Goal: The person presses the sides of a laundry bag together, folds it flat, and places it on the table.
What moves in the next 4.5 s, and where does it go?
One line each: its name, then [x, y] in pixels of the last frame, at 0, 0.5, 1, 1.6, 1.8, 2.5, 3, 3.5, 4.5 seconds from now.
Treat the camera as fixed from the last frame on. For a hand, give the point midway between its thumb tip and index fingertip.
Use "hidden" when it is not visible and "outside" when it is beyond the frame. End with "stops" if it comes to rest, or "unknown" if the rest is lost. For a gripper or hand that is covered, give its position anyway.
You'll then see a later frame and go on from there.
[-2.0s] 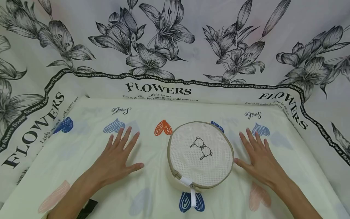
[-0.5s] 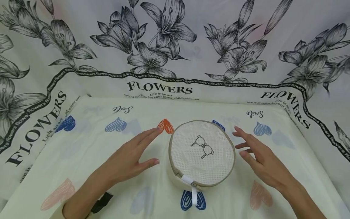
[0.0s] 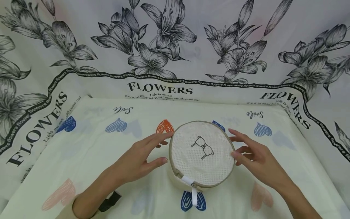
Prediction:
round white mesh laundry bag: [202, 155] [201, 155] [200, 154] [199, 153] [198, 154] [196, 154] [196, 155] [195, 156] [194, 159]
left hand: [166, 149] [171, 147] [171, 144] [171, 143] [171, 143] [170, 143] [170, 144] [171, 147] [171, 149]
right hand: [227, 143] [224, 144] [222, 143] [220, 144] [219, 145] [217, 148] [215, 149] [215, 149] [213, 154]

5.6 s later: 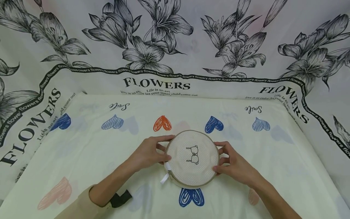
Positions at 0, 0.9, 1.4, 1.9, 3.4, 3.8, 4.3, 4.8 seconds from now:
left hand: [170, 149] [169, 150] [169, 150] [180, 157] unknown
right hand: [209, 157] [208, 160] [208, 160] [200, 161] [191, 166] unknown

